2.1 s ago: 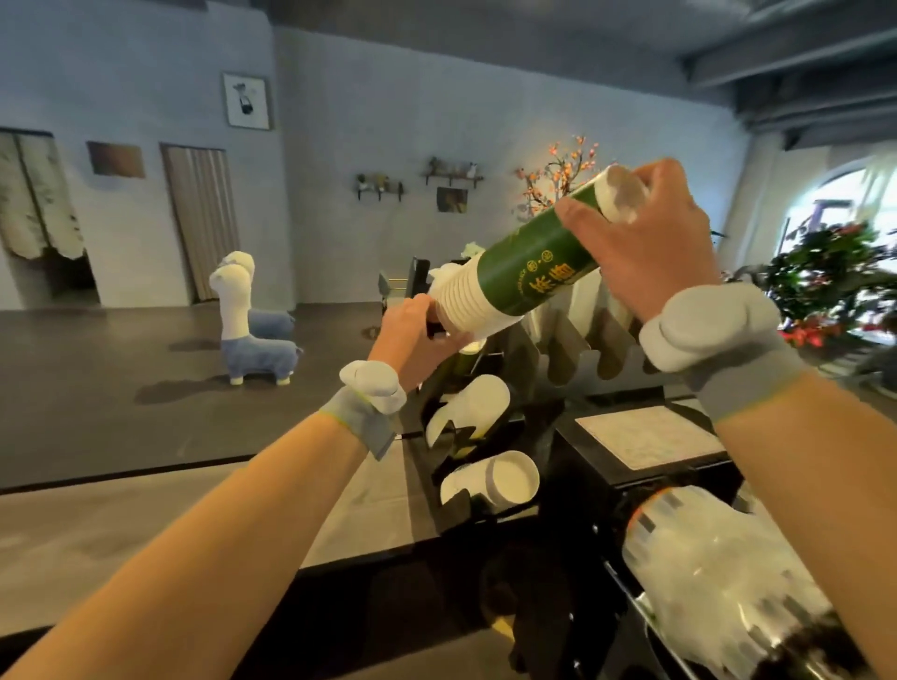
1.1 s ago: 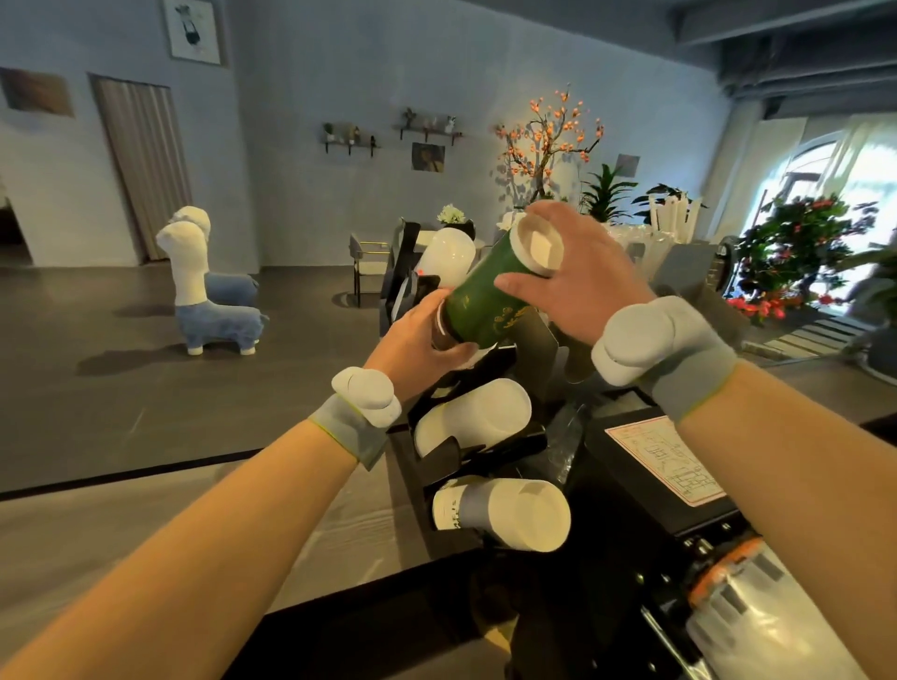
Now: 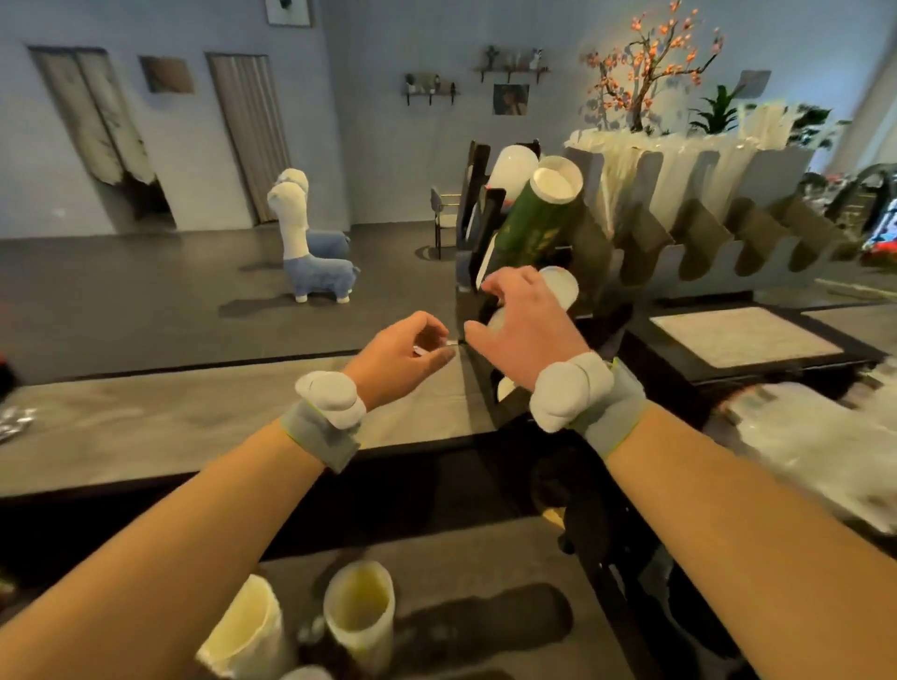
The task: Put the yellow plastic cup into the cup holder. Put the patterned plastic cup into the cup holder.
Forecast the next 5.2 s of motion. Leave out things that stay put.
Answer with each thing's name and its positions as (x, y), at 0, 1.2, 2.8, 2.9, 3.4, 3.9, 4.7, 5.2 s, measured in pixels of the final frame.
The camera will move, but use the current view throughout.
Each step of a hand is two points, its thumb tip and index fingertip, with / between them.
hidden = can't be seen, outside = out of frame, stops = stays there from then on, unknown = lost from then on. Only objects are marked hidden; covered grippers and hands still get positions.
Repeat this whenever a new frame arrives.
translucent yellow plastic cup stack: (362, 616) (370, 584) (639, 220) (635, 221) (599, 248) (557, 277) (547, 295) (547, 295)
left hand: (453, 349)/(448, 339) (382, 624)/(362, 536) (554, 330)/(540, 243) (560, 330)/(540, 241) (556, 323)/(559, 272) (550, 313)/(540, 271) (410, 391)/(408, 383) (312, 667)/(320, 599)
right hand: (466, 319)/(480, 283) (372, 626)/(384, 576) (734, 120)/(754, 88) (703, 130)/(738, 81) (620, 219)/(642, 154) (568, 265)/(568, 217) (424, 361)/(426, 334) (333, 670)/(342, 605)

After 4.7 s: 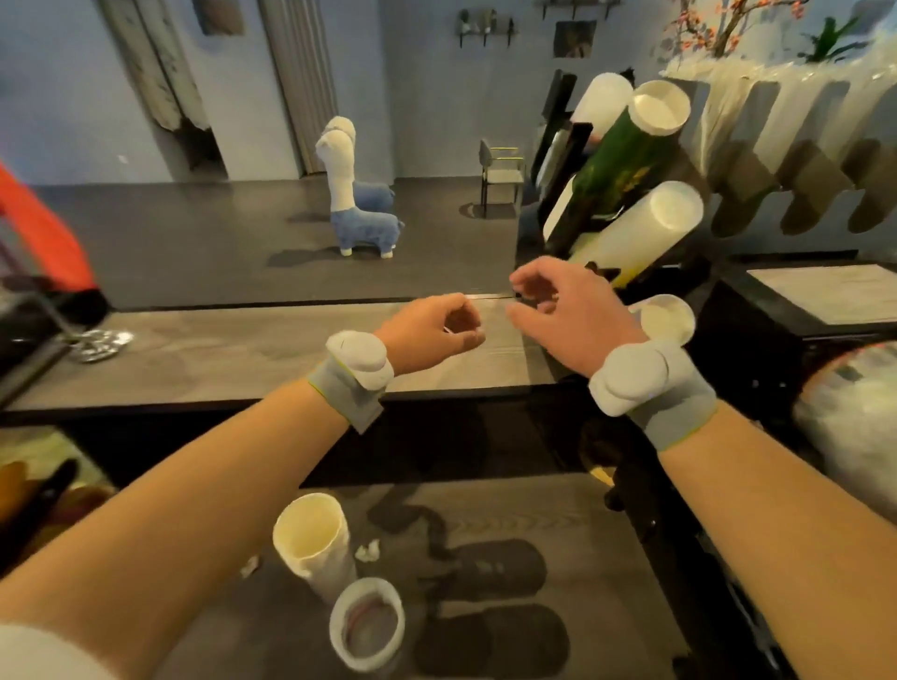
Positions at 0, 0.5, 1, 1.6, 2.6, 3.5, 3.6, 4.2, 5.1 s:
patterned plastic cup stack: (369, 627) (369, 627) (376, 638) (452, 532) (704, 85) outside (682, 4) (650, 50) (614, 74)
left hand: (486, 334)/(483, 326) (385, 578)/(387, 523) (338, 653)/(399, 573) (444, 540)/(452, 457) (647, 157)/(581, 96) unknown
right hand: (510, 301)/(512, 274) (401, 584)/(407, 531) (372, 669)/(382, 589) (476, 535)/(471, 488) outside outside outside (658, 16)/outside (629, 25)/outside

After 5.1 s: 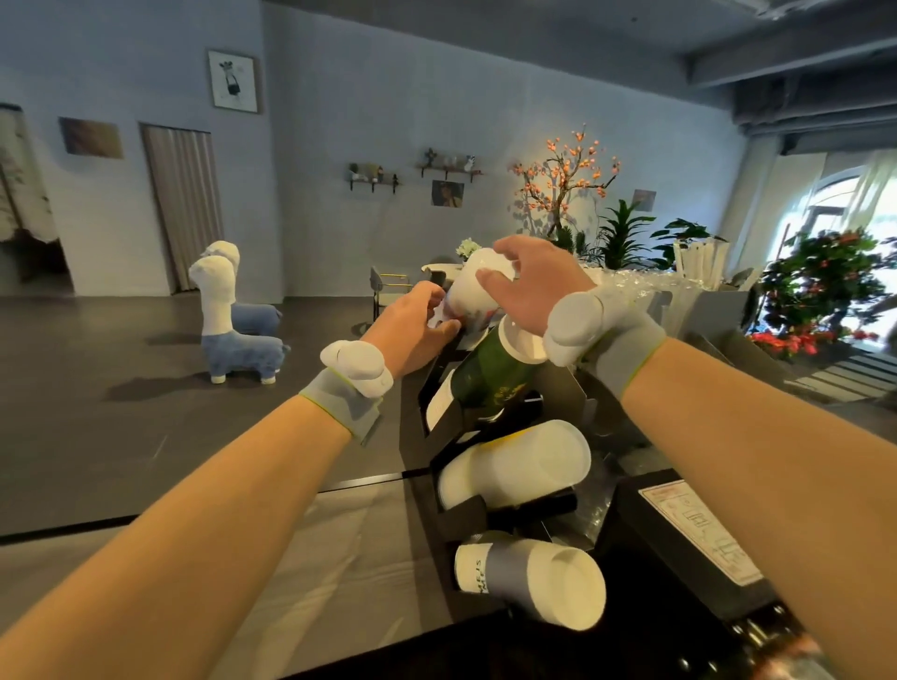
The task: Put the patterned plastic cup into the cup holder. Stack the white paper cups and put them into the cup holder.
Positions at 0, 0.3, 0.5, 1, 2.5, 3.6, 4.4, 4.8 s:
stack of white paper cups: outside outside outside outside outside (651, 671) (691, 603) (604, 586)
left hand: (459, 325)/(439, 298) (396, 389)/(393, 375) (310, 520)/(313, 504) outside outside (418, 549)/(451, 525) (563, 605)/(532, 563) (560, 626)/(529, 534)
right hand: (483, 262)/(492, 236) (420, 369)/(427, 354) (359, 493)/(369, 465) outside outside outside/(836, 628) (773, 629)/(837, 559) (617, 601)/(642, 491)

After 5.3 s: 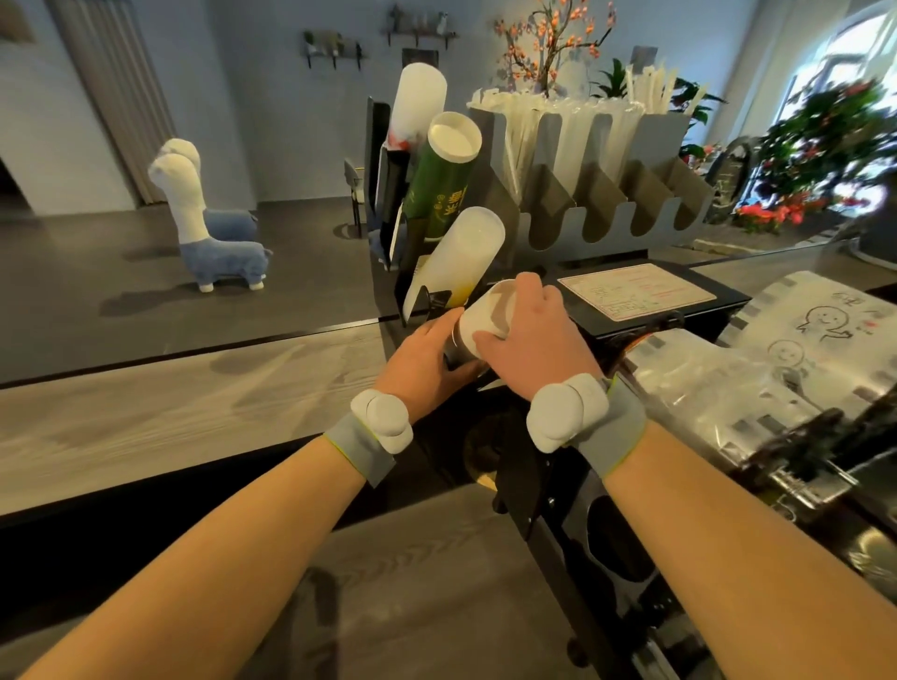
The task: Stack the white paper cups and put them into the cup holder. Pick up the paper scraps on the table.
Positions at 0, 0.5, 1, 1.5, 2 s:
stack of white paper cups: (485, 320) (445, 344) (445, 344) (445, 344) hidden
left hand: (484, 362)/(466, 308) (409, 396)/(411, 372) (206, 579)/(206, 579) outside outside
right hand: (481, 327)/(515, 281) (428, 309)/(460, 257) (294, 538)/(302, 524) (242, 657)/(263, 613) (251, 650)/(260, 619)

